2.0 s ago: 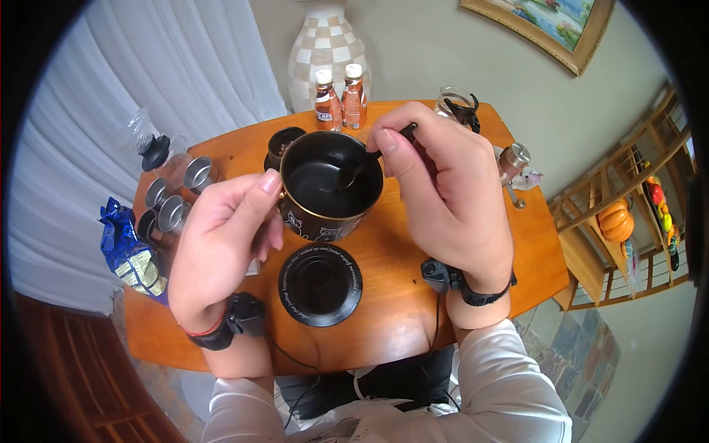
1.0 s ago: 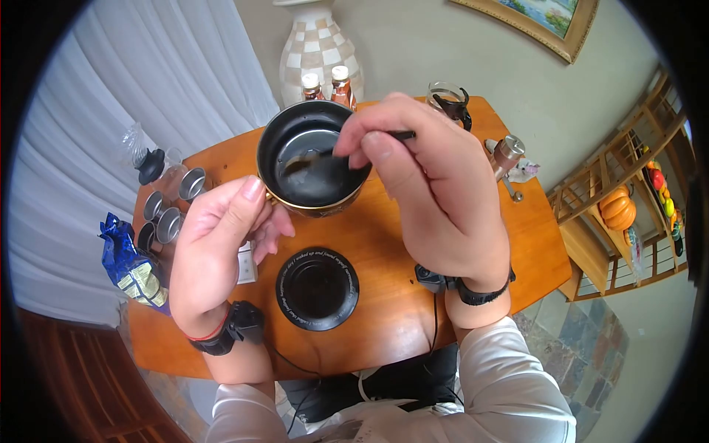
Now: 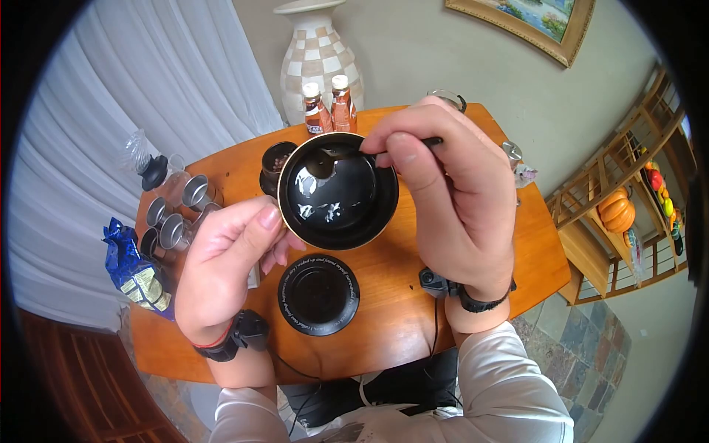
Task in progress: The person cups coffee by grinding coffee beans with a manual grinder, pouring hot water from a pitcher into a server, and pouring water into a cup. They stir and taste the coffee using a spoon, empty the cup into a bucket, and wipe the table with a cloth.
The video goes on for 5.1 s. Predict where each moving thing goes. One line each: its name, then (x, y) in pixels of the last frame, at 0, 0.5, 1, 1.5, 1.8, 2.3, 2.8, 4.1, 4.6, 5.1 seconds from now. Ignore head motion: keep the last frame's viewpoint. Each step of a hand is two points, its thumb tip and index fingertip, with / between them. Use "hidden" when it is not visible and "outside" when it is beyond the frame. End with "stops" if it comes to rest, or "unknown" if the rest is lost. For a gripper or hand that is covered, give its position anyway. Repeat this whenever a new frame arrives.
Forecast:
black cup with gold rim and cat print: (338, 190) (339, 197) (341, 200) (340, 199) (341, 202) (337, 199) (339, 202) (321, 197) (356, 191) (348, 197)
gold spoon with black handle: (368, 153) (378, 158) (373, 170) (379, 159) (381, 166) (360, 166) (346, 182) (376, 181) (390, 160) (362, 174)
left hand: (271, 205)/(299, 239) (281, 204)/(297, 241) (282, 206)/(298, 244) (280, 205)/(299, 245) (280, 207)/(299, 245) (278, 208)/(296, 246) (279, 207)/(297, 246) (249, 184)/(270, 228) (286, 188)/(304, 231) (306, 237)/(333, 265)
right hand: (397, 140)/(382, 151) (391, 141)/(384, 148) (387, 156)/(381, 164) (394, 144)/(384, 152) (389, 151)/(379, 161) (384, 149)/(377, 157) (372, 156)/(363, 166) (379, 155)/(377, 167) (402, 137)/(399, 144) (383, 166)/(381, 163)

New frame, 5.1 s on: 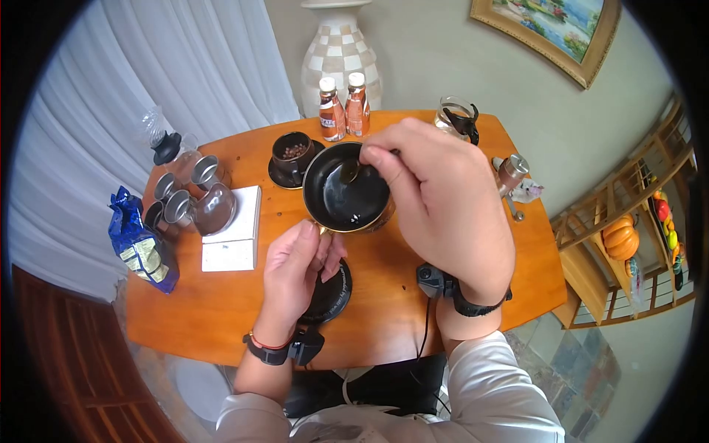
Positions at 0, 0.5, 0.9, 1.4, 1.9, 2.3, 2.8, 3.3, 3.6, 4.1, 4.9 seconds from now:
black cup with gold rim and cat print: (348, 187) (349, 199) (351, 204) (344, 205) (349, 206) (347, 207) (354, 175) (343, 204) (345, 202) (342, 199) (339, 198)
gold spoon with black handle: (361, 163) (341, 191) hidden hidden hidden hidden hidden (350, 182) hidden hidden (349, 188)
left hand: (303, 221)/(326, 251) (326, 235)/(339, 259) (329, 235)/(330, 257) (329, 233)/(329, 259) (328, 234)/(330, 257) (325, 232)/(331, 258) (328, 233)/(334, 256) (321, 231)/(329, 257) (319, 231)/(325, 256) (322, 233)/(323, 254) (315, 233)/(327, 249)
right hand: (382, 157)/(380, 155) (356, 175)/(355, 175) (361, 183)/(363, 181) (360, 203)/(366, 208) (363, 195)/(371, 195) (356, 182)/(364, 182) (335, 213)/(345, 215) (361, 180)/(360, 174) (361, 176)/(365, 171) (362, 179)/(361, 172) (355, 173)/(350, 168)

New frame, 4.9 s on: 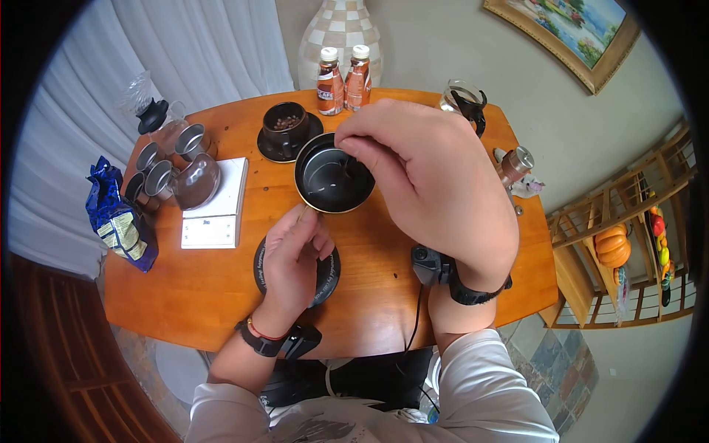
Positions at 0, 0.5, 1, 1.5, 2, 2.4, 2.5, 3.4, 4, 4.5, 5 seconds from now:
black cup with gold rim and cat print: (335, 174) (335, 173) (335, 174) (335, 175) (337, 178) (336, 178) (337, 178) (337, 198) (339, 187) (334, 194) (337, 189)
gold spoon with black handle: (351, 162) (348, 166) (335, 169) (353, 175) (342, 168) (344, 171) (345, 168) (352, 166) (357, 165) (345, 187) (341, 166)
left hand: (305, 212)/(317, 230) (310, 212)/(304, 238) unknown
right hand: (359, 144)/(354, 139) (363, 147)/(355, 142) (355, 145)/(348, 139) (359, 151)/(363, 152) (361, 136)/(368, 129) (360, 148)/(373, 146) (365, 142)/(377, 138) (345, 169)/(344, 167) (368, 141)/(369, 137) (337, 159)/(346, 162) (340, 130)/(341, 135)

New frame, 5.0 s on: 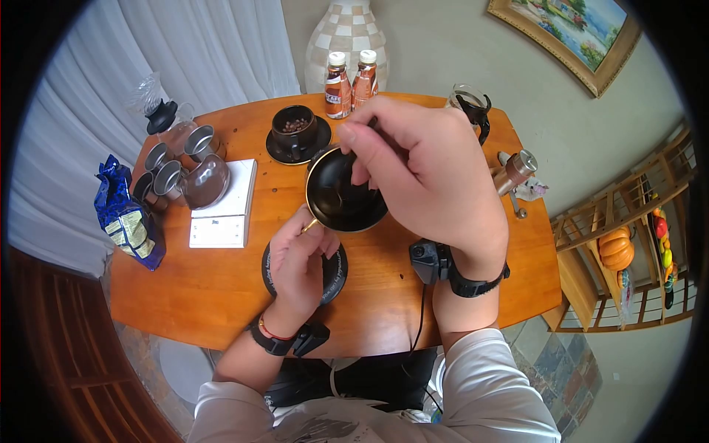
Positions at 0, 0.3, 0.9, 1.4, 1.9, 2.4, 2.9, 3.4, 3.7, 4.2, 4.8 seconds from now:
gold spoon with black handle: (351, 166) (359, 171) (350, 170) (344, 169) (341, 185) (357, 174) (373, 163) (377, 160) (335, 171) hidden hidden
left hand: (314, 226)/(328, 234) (312, 227)/(334, 223) (317, 217)/(317, 245) (322, 216)/(321, 245) (320, 218)/(326, 240) (318, 216)/(320, 241) (315, 215)/(314, 239) (316, 217)/(315, 241) stops
right hand: (351, 132)/(351, 138) (350, 131)/(354, 135) (341, 140)/(351, 140) (340, 145)/(354, 156) (348, 157)/(349, 155) (362, 147)/(361, 146) (377, 132)/(381, 130) (378, 131)/(382, 128) (340, 151)/(348, 155) (359, 158)/(364, 155) (343, 159)/(350, 160)

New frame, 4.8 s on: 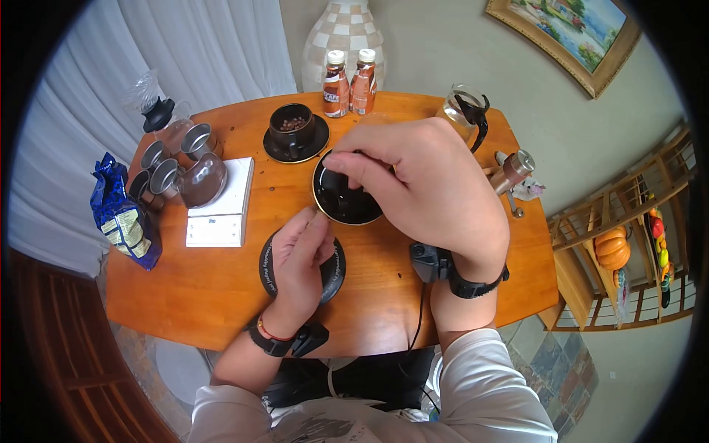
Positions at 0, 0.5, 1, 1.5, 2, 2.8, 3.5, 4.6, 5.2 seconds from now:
black cup with gold rim and cat print: (351, 186) (350, 184) (338, 175) (277, 152) (256, 152) (230, 151) (233, 151) (284, 276) (294, 275)
gold spoon with black handle: hidden hidden (347, 195) (323, 178) (302, 151) (330, 163) stops
right hand: (345, 157)/(351, 159) (363, 158)/(368, 158) (381, 204)/(365, 196) (364, 193)/(347, 181) (346, 162)/(343, 155) (362, 181)/(358, 182) (345, 182)/(347, 182) (483, 332)/(482, 343) (460, 343)/(459, 353)

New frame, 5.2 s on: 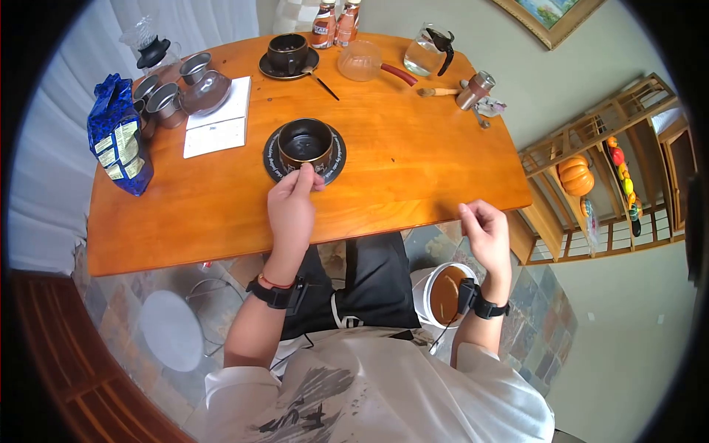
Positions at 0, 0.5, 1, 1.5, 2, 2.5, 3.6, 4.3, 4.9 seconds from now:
black cup with gold rim and cat print: (306, 146) (303, 149) (303, 149) (447, 160) (531, 286) (496, 305) (500, 301) (494, 309) (530, 191)
left hand: (307, 162)/(319, 178) (270, 179)/(278, 189) (211, 195)/(217, 208) (211, 199)/(216, 210) (210, 198)/(215, 206) (209, 199)/(214, 209) (207, 200)/(212, 205) (209, 202)/(215, 213) (213, 205)/(218, 218)
right hand: (460, 206)/(460, 221) (335, 172)/(325, 183) (319, 160)/(307, 181) (465, 183)/(449, 204) (530, 293)/(517, 295) (491, 308)/(485, 317) (488, 313)/(490, 316) (501, 308)/(495, 315) (536, 214)/(520, 219)

